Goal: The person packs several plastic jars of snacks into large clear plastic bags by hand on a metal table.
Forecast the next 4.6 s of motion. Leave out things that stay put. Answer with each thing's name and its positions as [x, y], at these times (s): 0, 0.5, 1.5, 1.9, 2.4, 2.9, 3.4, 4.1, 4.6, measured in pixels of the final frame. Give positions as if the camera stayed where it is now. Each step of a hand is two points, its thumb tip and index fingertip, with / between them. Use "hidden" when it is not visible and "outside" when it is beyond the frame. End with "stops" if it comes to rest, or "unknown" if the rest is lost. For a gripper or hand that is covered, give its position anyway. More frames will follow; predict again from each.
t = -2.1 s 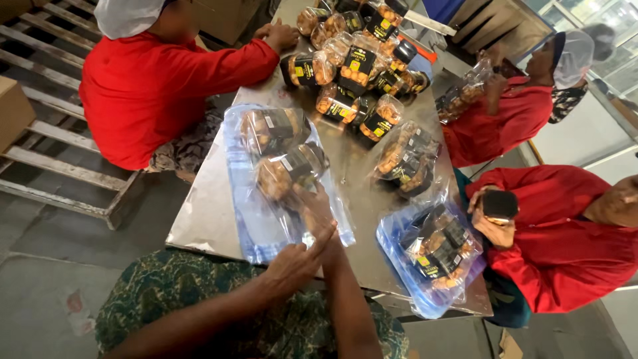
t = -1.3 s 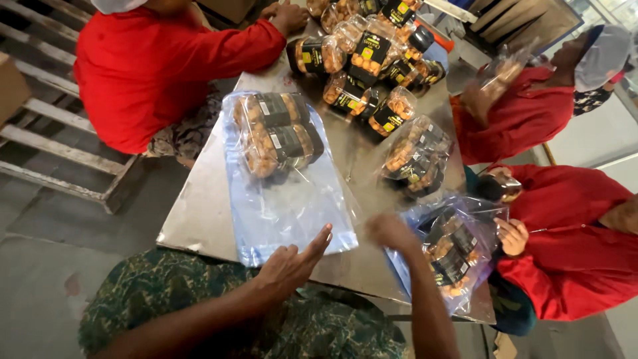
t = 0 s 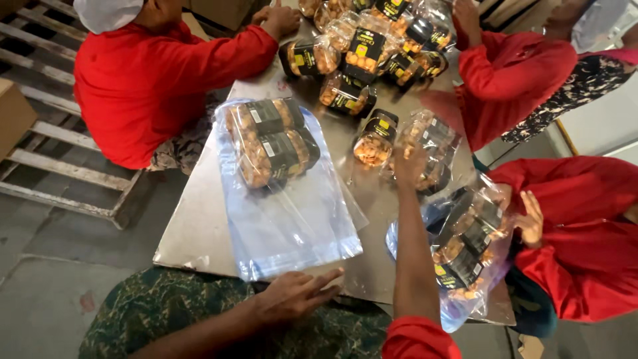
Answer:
snack jar with black lid: [376, 139] [377, 147] [333, 220] [336, 230] [334, 232] [337, 243] [338, 245] [341, 242] [340, 239]
left hand: [317, 303]/[336, 285] [316, 302]/[335, 288] [334, 254]/[320, 193] [331, 265]/[326, 201] [330, 262]/[318, 206] [331, 279]/[336, 212] [333, 272]/[331, 214] [341, 264]/[330, 213] [332, 268]/[328, 210]
right hand: [399, 148]/[409, 142] [380, 144]/[399, 143] [348, 262]/[369, 239] [332, 257]/[348, 204] [311, 243]/[345, 213] [326, 282]/[332, 227] [321, 280]/[333, 230] [312, 267]/[338, 225] [321, 270]/[340, 221]

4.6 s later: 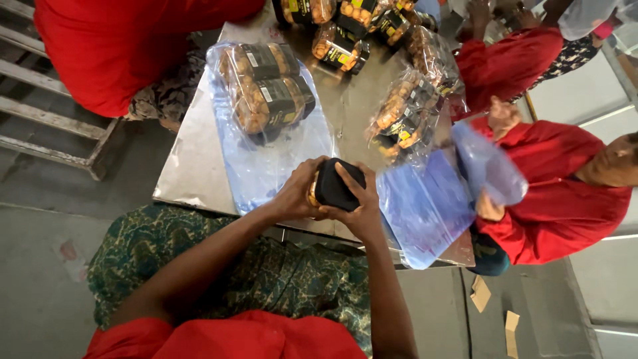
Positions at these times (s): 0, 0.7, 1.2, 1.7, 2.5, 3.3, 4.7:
clear plastic bag: [271, 114] [271, 114] [271, 114] [271, 114] [271, 114] [277, 117] [281, 125]
snack jar with black lid: [336, 185] [334, 185] [335, 186] [336, 186] [336, 185] [350, 201] [312, 198]
left hand: [327, 212]/[326, 158] [329, 216]/[325, 157] [326, 213]/[328, 157] [326, 212]/[327, 157] [294, 194]/[309, 173] [306, 212]/[311, 201] [303, 212]/[329, 180]
right hand: [319, 212]/[339, 167] [383, 197]/[362, 160] [320, 206]/[344, 174] [322, 205]/[344, 175] [325, 207]/[345, 181] [346, 215]/[360, 194] [333, 192]/[326, 180]

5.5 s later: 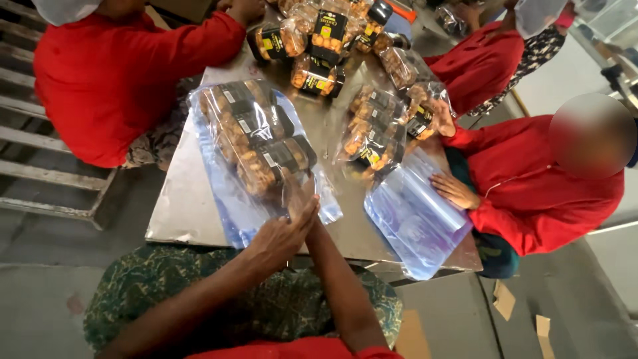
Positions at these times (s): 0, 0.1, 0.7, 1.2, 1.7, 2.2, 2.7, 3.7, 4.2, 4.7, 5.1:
clear plastic bag: [261, 155] [258, 155] [252, 144] [240, 136] [312, 124] [385, 110] [386, 113] [392, 70] stops
snack jar with black lid: [237, 100] [237, 100] [237, 100] [232, 99] [293, 107] [388, 83] [389, 86] [382, 45] [382, 45] [382, 45] hidden
snack jar with black lid: [254, 131] [254, 131] [254, 131] [244, 126] [312, 124] [384, 108] [387, 110] [391, 65] [391, 65] [391, 65] hidden
snack jar with black lid: [276, 165] [274, 164] [270, 161] [261, 156] [333, 138] [380, 134] [385, 137] [400, 85] [400, 85] [400, 85] hidden
snack jar with black lid: [317, 77] [317, 77] [317, 77] [317, 77] [317, 77] [317, 77] [317, 77] [311, 69] [328, 83] [340, 102] [342, 112]
left hand: [285, 236]/[311, 204] [288, 237]/[312, 206] [272, 205]/[284, 194] [261, 189]/[268, 185] [253, 185]/[259, 170] [258, 201]/[265, 187] [261, 209]/[266, 194] [261, 229]/[268, 209] stops
right hand: [284, 173]/[291, 164] [286, 178]/[296, 168] [329, 206]/[342, 181] [267, 172]/[267, 143] [349, 150]/[346, 123] [390, 137]/[396, 117] [370, 166]/[384, 159] [304, 98]/[310, 72] [333, 104]/[342, 108] [334, 99]/[339, 98] [329, 118]/[352, 101]

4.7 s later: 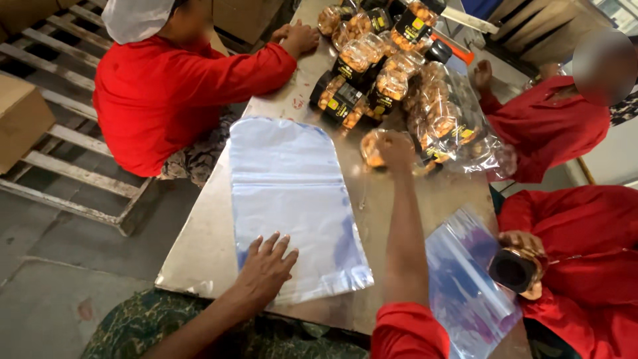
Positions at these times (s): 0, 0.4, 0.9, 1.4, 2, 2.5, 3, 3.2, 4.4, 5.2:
snack jar with black lid: [385, 149] [388, 161] [407, 240] [408, 298] [341, 285] [329, 291] [292, 335] [303, 313] [361, 275] [366, 283]
left hand: [288, 277]/[294, 252] [286, 274]/[292, 248] [287, 271]/[292, 243] [355, 276]/[336, 209] [321, 253]/[316, 211] [328, 277]/[317, 208] [326, 284]/[317, 214] [330, 270]/[310, 210] [331, 258]/[310, 205] [335, 269]/[319, 207]
right hand: [376, 136]/[381, 134] [368, 155]/[395, 140] [393, 243]/[400, 221] [343, 286]/[363, 233] [359, 266]/[343, 243] [346, 272]/[359, 236] [314, 276]/[315, 233] [309, 268]/[316, 226] [298, 255]/[319, 212] [305, 261]/[330, 204]

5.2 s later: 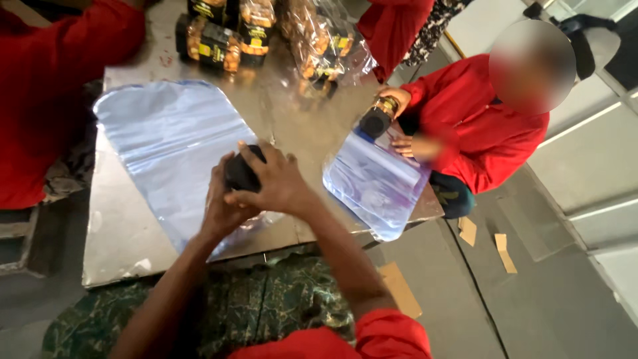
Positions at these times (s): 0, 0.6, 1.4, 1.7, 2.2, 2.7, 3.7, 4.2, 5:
left hand: [264, 204]/[226, 152] [267, 198]/[221, 149] [261, 205]/[218, 149] [261, 202]/[215, 147] [261, 199]/[219, 148] [255, 193]/[214, 151] [257, 208]/[229, 153] stops
right hand: [229, 205]/[235, 144] [219, 192]/[234, 142] [248, 203]/[234, 154] [222, 189]/[240, 147] [240, 195]/[248, 151] [221, 185]/[247, 152] [241, 213]/[234, 162] [234, 211]/[237, 161] [227, 206]/[237, 158]

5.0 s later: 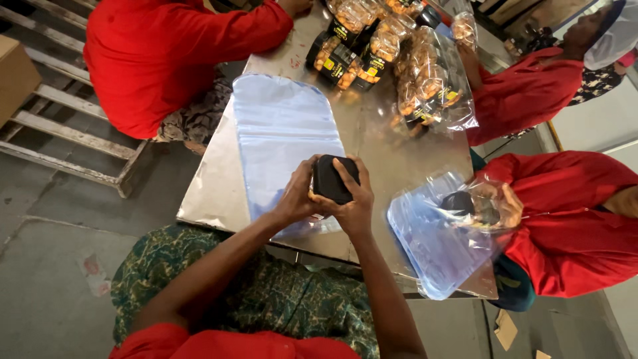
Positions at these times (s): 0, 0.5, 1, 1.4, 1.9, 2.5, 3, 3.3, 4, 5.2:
snack jar with black lid: [334, 181] [333, 179] [328, 179] [325, 184] [328, 184] [333, 181] [335, 180] [329, 176] [354, 176] [354, 179]
left hand: [332, 207]/[318, 154] [335, 210]/[318, 153] [329, 210]/[321, 151] [322, 209]/[323, 150] [325, 213]/[321, 152] [330, 207]/[322, 152] [332, 209]/[321, 151] [328, 198]/[323, 144] [288, 221]/[289, 208] [297, 204]/[294, 201]
right hand: [312, 198]/[336, 161] [342, 187]/[341, 160] [353, 194]/[358, 166] [343, 193]/[344, 168] [334, 198]/[344, 173] [327, 198]/[345, 175] [337, 194]/[351, 170] [359, 187]/[367, 164] [343, 195]/[371, 170] [339, 200]/[369, 172]

